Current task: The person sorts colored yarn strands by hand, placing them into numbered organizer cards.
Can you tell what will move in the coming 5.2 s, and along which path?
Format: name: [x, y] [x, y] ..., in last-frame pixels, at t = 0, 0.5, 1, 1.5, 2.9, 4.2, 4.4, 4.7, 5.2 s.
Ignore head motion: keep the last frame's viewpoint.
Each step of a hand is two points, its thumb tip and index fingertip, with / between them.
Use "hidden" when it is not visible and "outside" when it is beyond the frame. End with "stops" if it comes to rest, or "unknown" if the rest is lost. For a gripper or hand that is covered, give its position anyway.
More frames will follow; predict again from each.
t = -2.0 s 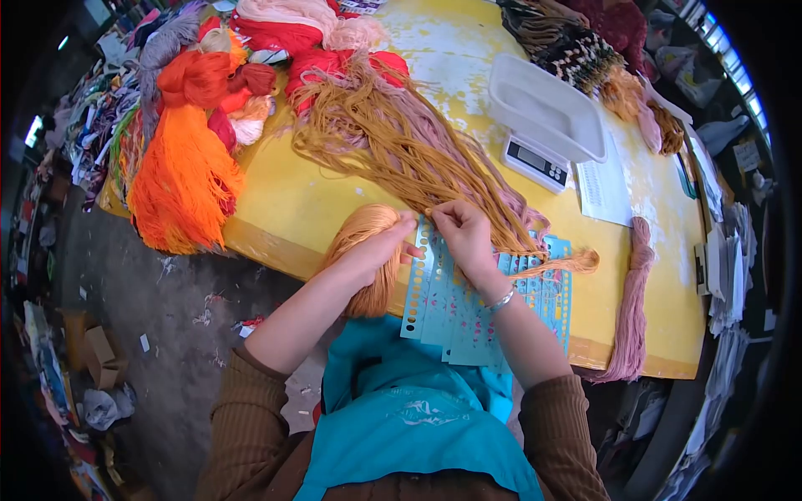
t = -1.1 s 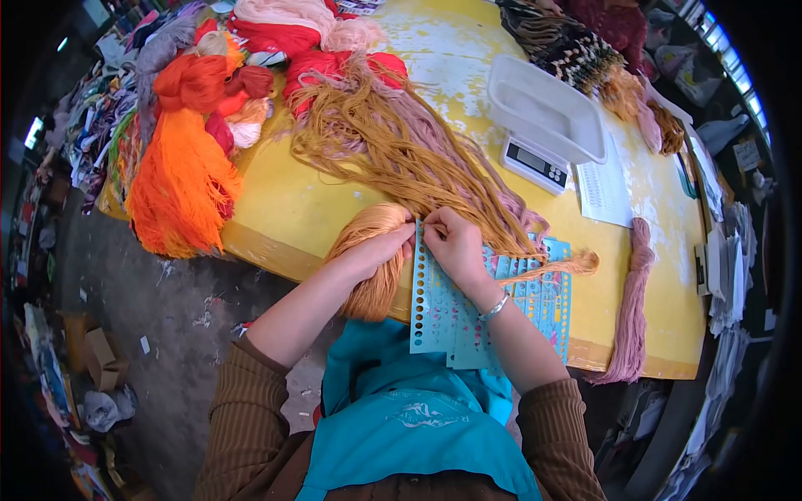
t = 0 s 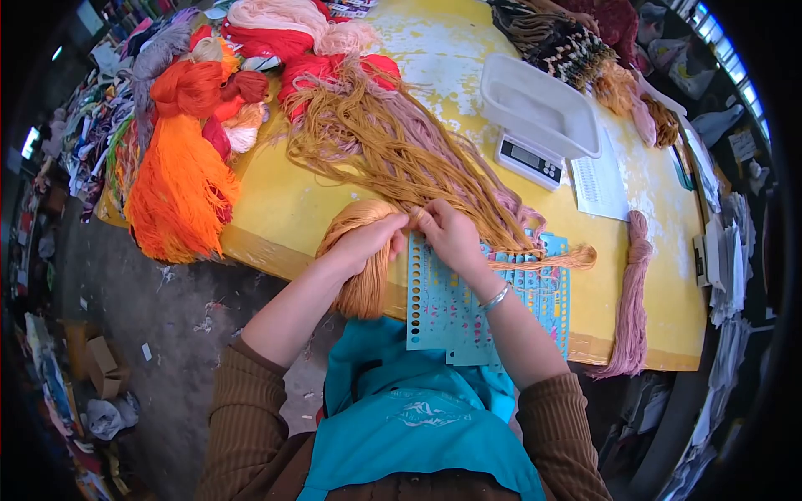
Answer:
peach-orange yarn skein: [360, 238] [358, 238] [293, 225] [318, 229] [360, 290] [400, 312] [405, 315] [408, 318] [400, 312]
thin bunch of peach yarn strands: [526, 264] [510, 256] [357, 217] [379, 219] hidden hidden hidden hidden hidden
turquoise perforated organizer card: [431, 293] [432, 296] [431, 297] [427, 296] [464, 354] stops
left hand: [408, 215]/[408, 237] [402, 213]/[402, 220] [322, 182]/[324, 176] [365, 217]/[358, 207] [376, 281]/[421, 244] [435, 320]/[453, 288] [441, 323]/[459, 287] [442, 327]/[461, 291] [432, 320]/[454, 297]
right hand: [414, 218]/[425, 218] [413, 218]/[423, 217] [419, 235]/[423, 225] [416, 233]/[420, 228] [393, 277]/[390, 275] [465, 312]/[463, 312] [461, 314]/[458, 307] [455, 314]/[454, 311] [467, 318]/[469, 318]

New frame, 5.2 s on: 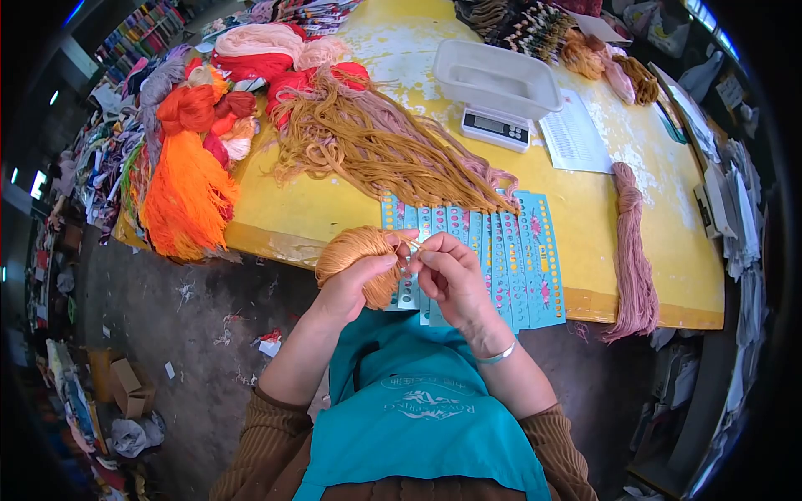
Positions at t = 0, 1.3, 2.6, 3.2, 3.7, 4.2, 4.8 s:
peach-orange yarn skein: [358, 254] [367, 261] [345, 256] [251, 296] [202, 287] [349, 232] [358, 227]
thin bunch of peach yarn strands: hidden [421, 248] [398, 243] [500, 207] [543, 175] [503, 215] [510, 221]
left hand: [388, 259]/[409, 238] [384, 249]/[416, 236] [370, 269]/[393, 244] [132, 287]/[134, 294] [193, 258]/[213, 214] [400, 224]/[396, 229] [397, 202]/[402, 206]
right hand: [423, 255]/[425, 255] [405, 259]/[410, 258] [400, 257]/[401, 259] [646, 121]/[645, 132] [547, 165]/[539, 151] [404, 240]/[394, 199] [420, 204]/[419, 204]

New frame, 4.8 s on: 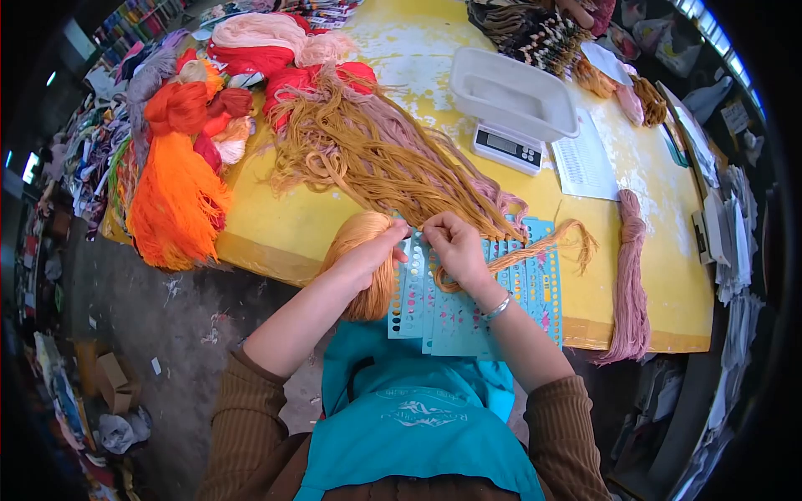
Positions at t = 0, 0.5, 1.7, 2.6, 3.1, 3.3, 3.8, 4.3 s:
peach-orange yarn skein: [361, 250] [368, 253] [352, 244] [371, 244] [284, 241] [261, 247] [316, 237] [331, 238]
thin bunch of peach yarn strands: [520, 256] [519, 257] [525, 255] [535, 249] [344, 198] [330, 225] [373, 229] [382, 204]
turquoise perforated organizer card: [410, 286] [424, 292] [422, 294] [425, 292] [424, 289] [422, 291] [421, 297] [429, 291]
left hand: [405, 227]/[409, 229] [408, 246]/[411, 232] [392, 215]/[393, 234] [415, 237]/[408, 242] [259, 185]/[262, 188] [233, 183]/[240, 173] [363, 229]/[355, 212] [374, 224]/[361, 215]
right hand: [429, 230]/[428, 230] [433, 227]/[434, 224] [421, 229]/[426, 227] [417, 229]/[420, 218] [411, 216]/[424, 221] [411, 223]/[422, 221] [415, 234]/[418, 228] [420, 229]/[423, 226]

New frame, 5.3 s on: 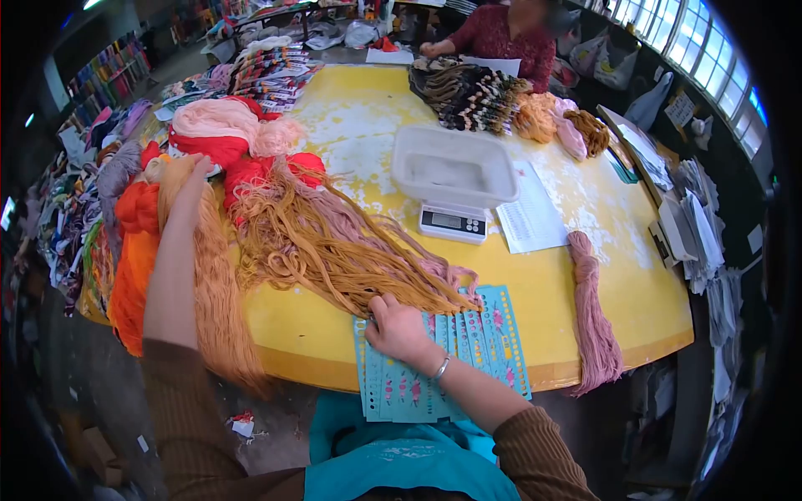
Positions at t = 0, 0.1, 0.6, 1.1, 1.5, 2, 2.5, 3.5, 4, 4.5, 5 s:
peach-orange yarn skein: [211, 257] [212, 261] [158, 426] [267, 397] [313, 390] [323, 386] [327, 383] [319, 374] [319, 374] [319, 375] [328, 383]
left hand: [203, 157]/[203, 152] [195, 166]/[199, 159] [98, 394]/[101, 315] [233, 369]/[267, 342] [308, 373]/[345, 345] [331, 375]/[356, 345] [336, 369]/[361, 343] [354, 370]/[355, 340] [353, 370]/[353, 341] [346, 371]/[355, 353] [324, 360]/[360, 341]
right hand: [373, 323]/[378, 311] [374, 323]/[380, 312] [373, 325]/[377, 314] [360, 329]/[363, 319] [339, 376]/[337, 370] [371, 362]/[370, 363] [367, 361]/[361, 359] [364, 369]/[371, 370] [367, 367]/[374, 366] [377, 358]/[379, 356] [375, 357]/[369, 357]

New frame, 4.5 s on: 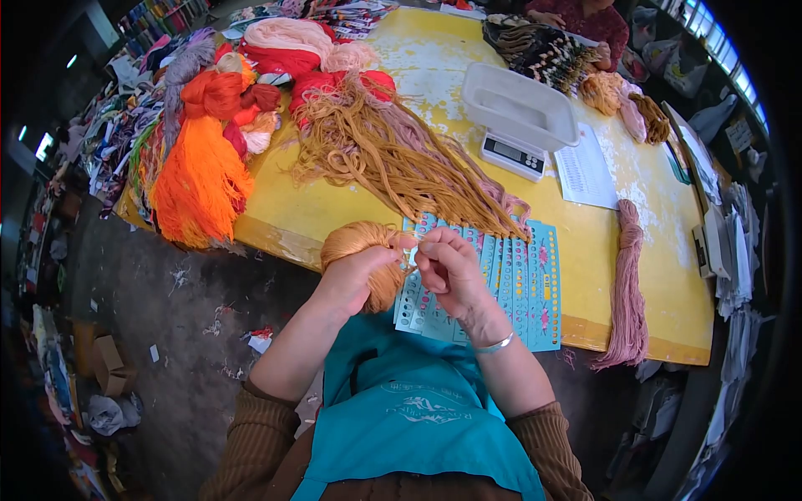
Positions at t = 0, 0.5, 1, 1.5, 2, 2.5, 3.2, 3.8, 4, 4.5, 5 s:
peach-orange yarn skein: [363, 254] [373, 258] [375, 259] [375, 259] [376, 259] [376, 258] [374, 257] [370, 254] [365, 253] [320, 266] [262, 285]
thin bunch of peach yarn strands: hidden hidden hidden hidden hidden hidden hidden [431, 234] [415, 246] [390, 248] [525, 227]
left hand: [393, 253]/[405, 239] [376, 228]/[414, 223] [386, 235]/[420, 228] [385, 237]/[423, 229] [383, 237]/[420, 229] [385, 237]/[420, 228] [399, 244]/[422, 226] [402, 244]/[418, 227] [396, 240]/[415, 233] [300, 220]/[313, 224] [135, 270]/[135, 274]
right hand: [429, 242]/[431, 240] [427, 240]/[421, 239] [405, 245]/[407, 246] [409, 247]/[416, 251] [412, 244]/[417, 249] [412, 244]/[415, 248] [411, 242]/[415, 243] [420, 240]/[423, 243] [421, 241]/[425, 243] [427, 231]/[425, 240] [663, 176]/[660, 183]

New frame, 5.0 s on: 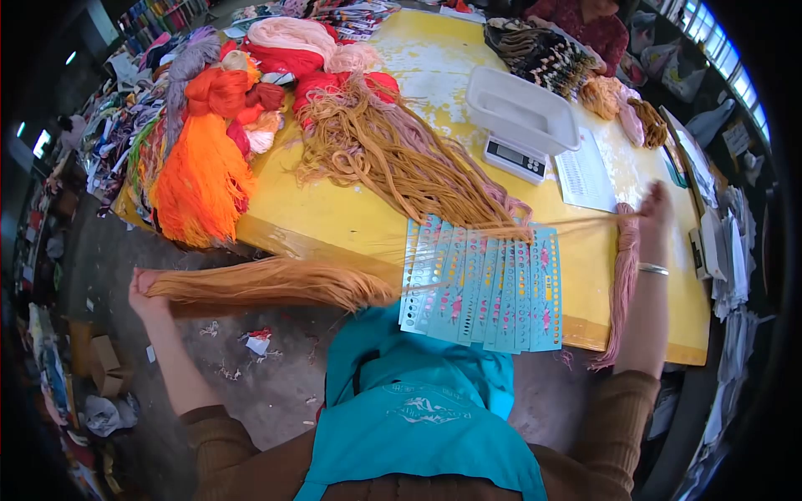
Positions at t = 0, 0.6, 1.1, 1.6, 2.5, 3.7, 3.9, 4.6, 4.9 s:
peach-orange yarn skein: [263, 286] [248, 270] [398, 237] [389, 235] [400, 240] [406, 240] [406, 241] [336, 227] [343, 231]
thin bunch of peach yarn strands: [526, 229] [571, 235] [545, 244] [537, 248] [535, 248] [536, 250] [533, 251] [412, 228] [412, 229]
turquoise perforated organizer card: [422, 278] [422, 278] [422, 278] [432, 279] [455, 287] stops
left hand: [135, 270]/[135, 274] [270, 220]/[289, 198] [453, 237]/[446, 238] [437, 213]/[439, 222] [444, 224]/[444, 223] [449, 226]/[443, 243] [450, 232]/[441, 228] [382, 217]/[376, 208] [390, 227]/[377, 217]
right hand: [662, 181]/[659, 187] [555, 215]/[550, 187] [457, 251]/[449, 212] [461, 222]/[460, 222] [456, 227]/[457, 225] [449, 218]/[453, 220] [450, 221]/[452, 220] [450, 234]/[451, 225] [446, 232]/[448, 227]

